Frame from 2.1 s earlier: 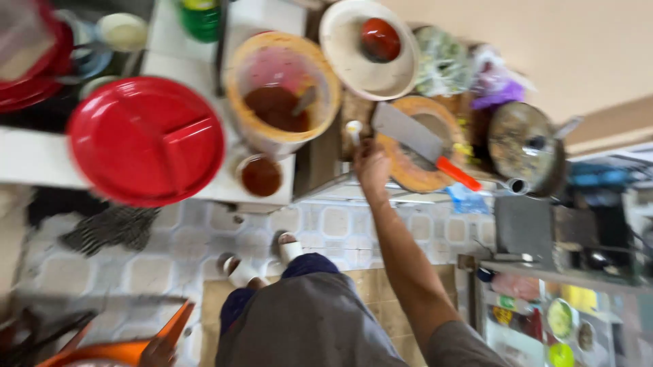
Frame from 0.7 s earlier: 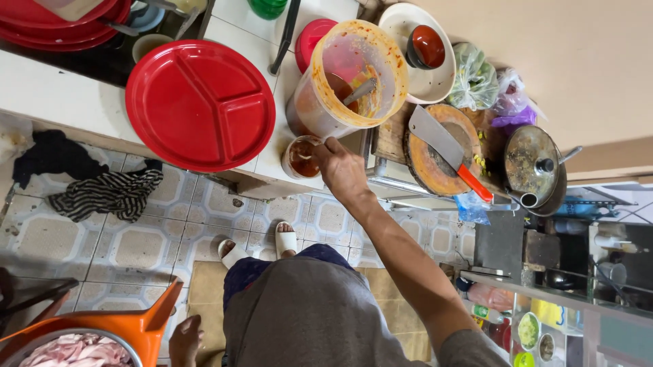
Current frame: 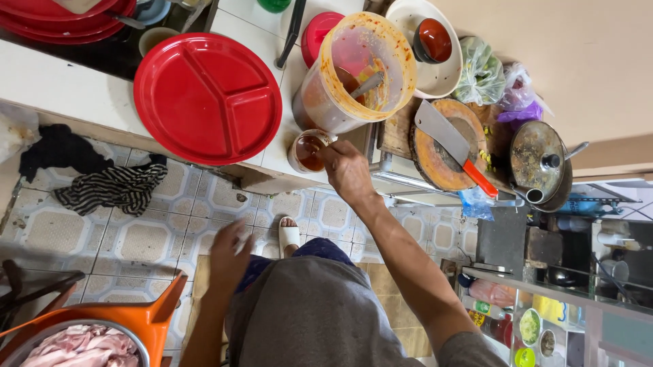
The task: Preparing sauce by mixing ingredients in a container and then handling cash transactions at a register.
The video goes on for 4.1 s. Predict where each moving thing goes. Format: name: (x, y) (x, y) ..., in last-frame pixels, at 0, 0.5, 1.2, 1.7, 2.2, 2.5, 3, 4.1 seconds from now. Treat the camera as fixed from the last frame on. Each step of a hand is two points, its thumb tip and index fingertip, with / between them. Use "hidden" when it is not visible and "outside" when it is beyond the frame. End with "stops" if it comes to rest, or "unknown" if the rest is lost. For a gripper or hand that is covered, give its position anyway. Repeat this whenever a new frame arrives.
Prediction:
small jar of red sauce: (309, 152) (310, 153) (310, 163) (366, 204) (474, 264) (518, 288) (586, 312) outside
small white spoon: (312, 150) (314, 155) (321, 153) (409, 201) (531, 276) hidden hidden hidden
left hand: (254, 237)/(243, 223) (323, 173)/(296, 132) (332, 171)/(313, 139) (394, 224)/(395, 190) (511, 293)/(524, 264) (559, 317)/(577, 294) (623, 339)/(642, 319) outside
right hand: (325, 155)/(323, 158) (318, 154)/(315, 154) (335, 151)/(331, 152) (416, 205)/(412, 205) (530, 282)/(527, 282) (570, 314)/(570, 308) (635, 334)/(632, 335) outside

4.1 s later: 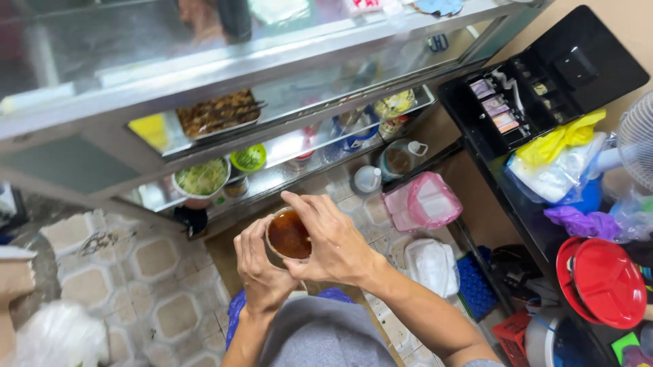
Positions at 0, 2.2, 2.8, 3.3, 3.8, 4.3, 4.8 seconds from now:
small jar of red sauce: (290, 236) outside stops
round blue cloth pad: (439, 5) outside outside (415, 13) (415, 26) (416, 29) (431, 16)
right hand: (290, 256)/(284, 195) outside outside outside outside outside outside

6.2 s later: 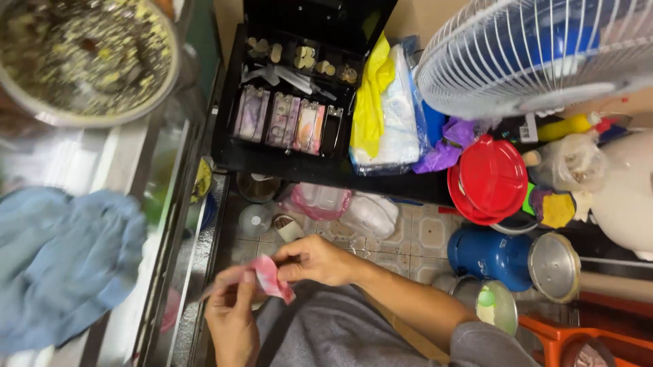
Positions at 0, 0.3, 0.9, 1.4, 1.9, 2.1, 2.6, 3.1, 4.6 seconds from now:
pink banknote: (263, 277) (268, 212) (283, 174) (347, 123) (331, 124) (325, 125) (311, 126) stops
left hand: (247, 276)/(247, 269) (265, 197)/(261, 194) (286, 153)/(263, 151) (311, 130)/(303, 125) (316, 121)/(307, 128) (320, 110)/(313, 110) (318, 130)/(309, 125) (321, 114)/(314, 114) unknown
right hand: (278, 271)/(268, 269) (336, 96)/(332, 89) (324, 49)/(324, 36) (358, 105)/(359, 98) (311, 117)/(296, 97) (322, 139)/(319, 128) (326, 126)/(320, 106) (353, 68)/(358, 59) (243, 55)/(230, 50)

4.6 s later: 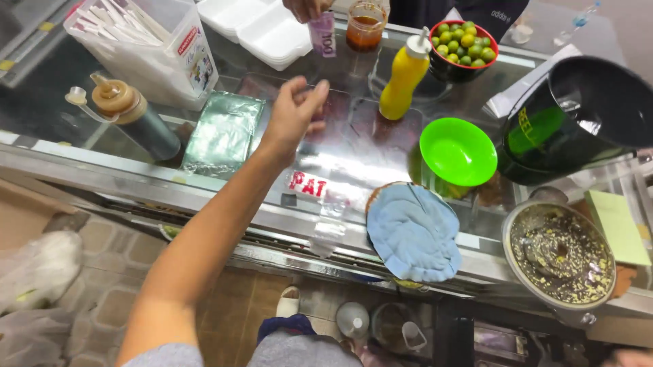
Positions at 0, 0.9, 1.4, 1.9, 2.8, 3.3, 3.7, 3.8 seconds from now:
purple 100 banknote: (322, 35) (238, 138) (249, 168) (409, 292) outside outside outside outside
left hand: (322, 84)/(304, 78) (243, 139)/(270, 156) (231, 163)/(263, 171) (378, 293)/(370, 280) outside outside outside outside
right hand: (594, 349)/(590, 334) outside unknown

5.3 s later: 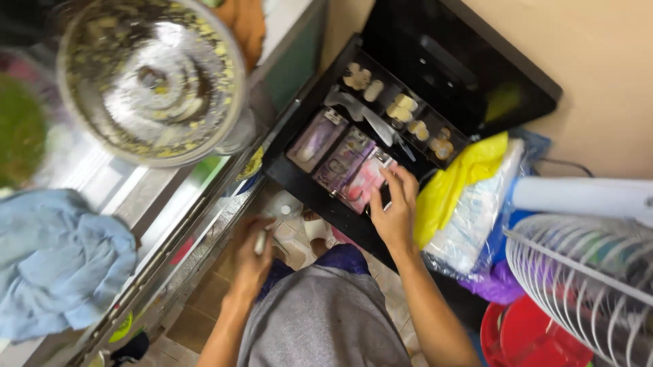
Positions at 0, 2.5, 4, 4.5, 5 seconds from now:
left hand: (272, 233)/(272, 222) outside outside outside outside
right hand: (370, 185)/(378, 168) outside outside unknown

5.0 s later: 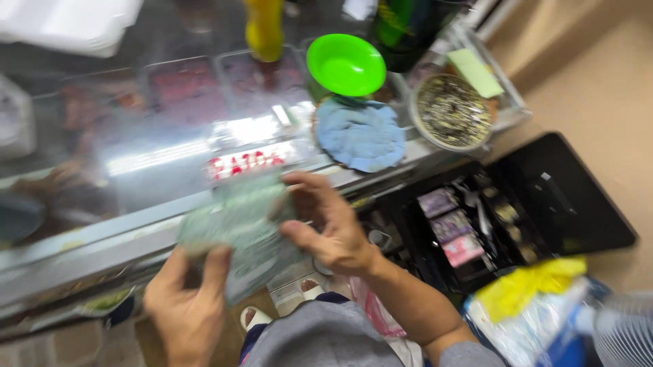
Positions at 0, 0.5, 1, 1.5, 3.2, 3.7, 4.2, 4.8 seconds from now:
pack of green plastic bags: (243, 232) (225, 248) (191, 304) outside hidden hidden hidden (402, 208)
black bucket: (416, 29) (416, 29) hidden hidden (437, 20) (501, 106) (408, 199) (436, 184)
left hand: (221, 247)/(220, 249) (198, 265)/(193, 261) (191, 342)/(174, 335) outside unknown
right hand: (282, 227)/(284, 180) (240, 240)/(225, 205) (219, 289)/(218, 285) outside (430, 32)/(464, 21) (522, 171)/(526, 183) (428, 247)/(445, 246) (430, 239)/(446, 231)

